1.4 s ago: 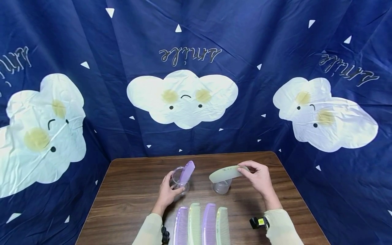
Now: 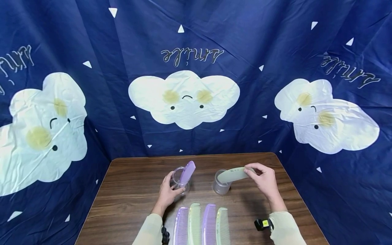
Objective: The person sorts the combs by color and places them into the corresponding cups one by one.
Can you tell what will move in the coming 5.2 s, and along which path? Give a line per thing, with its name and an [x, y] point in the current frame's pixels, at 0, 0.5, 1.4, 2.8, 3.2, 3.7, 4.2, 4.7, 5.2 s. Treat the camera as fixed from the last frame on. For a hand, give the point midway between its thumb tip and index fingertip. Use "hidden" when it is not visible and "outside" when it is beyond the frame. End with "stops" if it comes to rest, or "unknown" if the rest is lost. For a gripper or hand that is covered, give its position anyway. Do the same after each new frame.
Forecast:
right hand: [241, 169] [237, 169] [233, 168] [228, 167] [228, 167] [231, 167] [233, 168] stops

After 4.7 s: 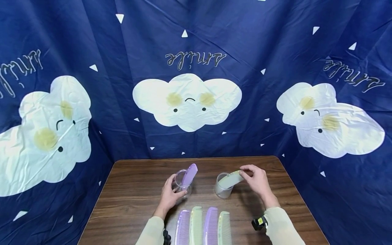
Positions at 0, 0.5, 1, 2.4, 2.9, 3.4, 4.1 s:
right hand: [236, 172] [236, 173] [236, 176] [228, 190] [223, 194] [219, 198] [214, 202]

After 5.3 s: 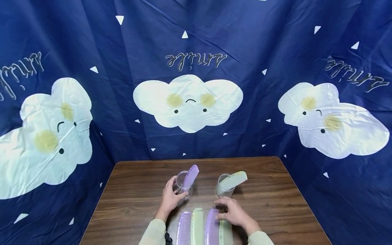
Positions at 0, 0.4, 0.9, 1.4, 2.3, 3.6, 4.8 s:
right hand: [210, 211] [209, 215] [208, 217] [208, 218] [208, 221] [212, 221] [213, 214]

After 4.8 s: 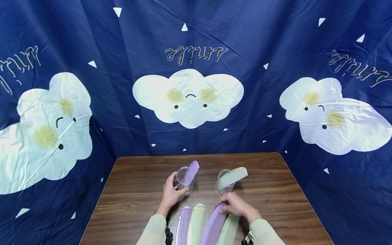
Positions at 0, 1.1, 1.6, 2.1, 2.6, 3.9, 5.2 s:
purple comb: [214, 226] [213, 223] [213, 221] [212, 219] [211, 214] [207, 197] [205, 184]
right hand: [213, 210] [214, 208] [214, 205] [214, 204] [215, 200] [214, 189] [213, 178]

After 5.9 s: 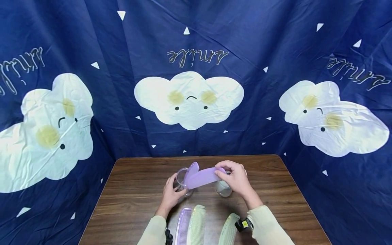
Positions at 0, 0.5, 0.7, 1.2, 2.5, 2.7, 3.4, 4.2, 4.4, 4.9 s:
purple comb: [204, 177] [203, 174] [202, 173] [199, 172] [194, 171] [194, 171] [191, 173] [189, 175] stops
right hand: [211, 171] [209, 167] [207, 167] [203, 165] [196, 163] [193, 162] [189, 163] [185, 164] [184, 164] [182, 167]

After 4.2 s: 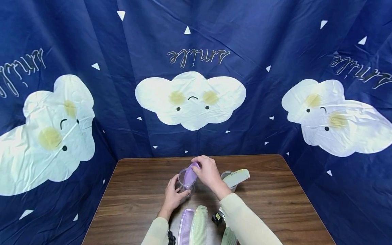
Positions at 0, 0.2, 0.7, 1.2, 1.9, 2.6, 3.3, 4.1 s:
right hand: [187, 164] [186, 165] [183, 167] [181, 169] [185, 167] [190, 168] [192, 175] [190, 188]

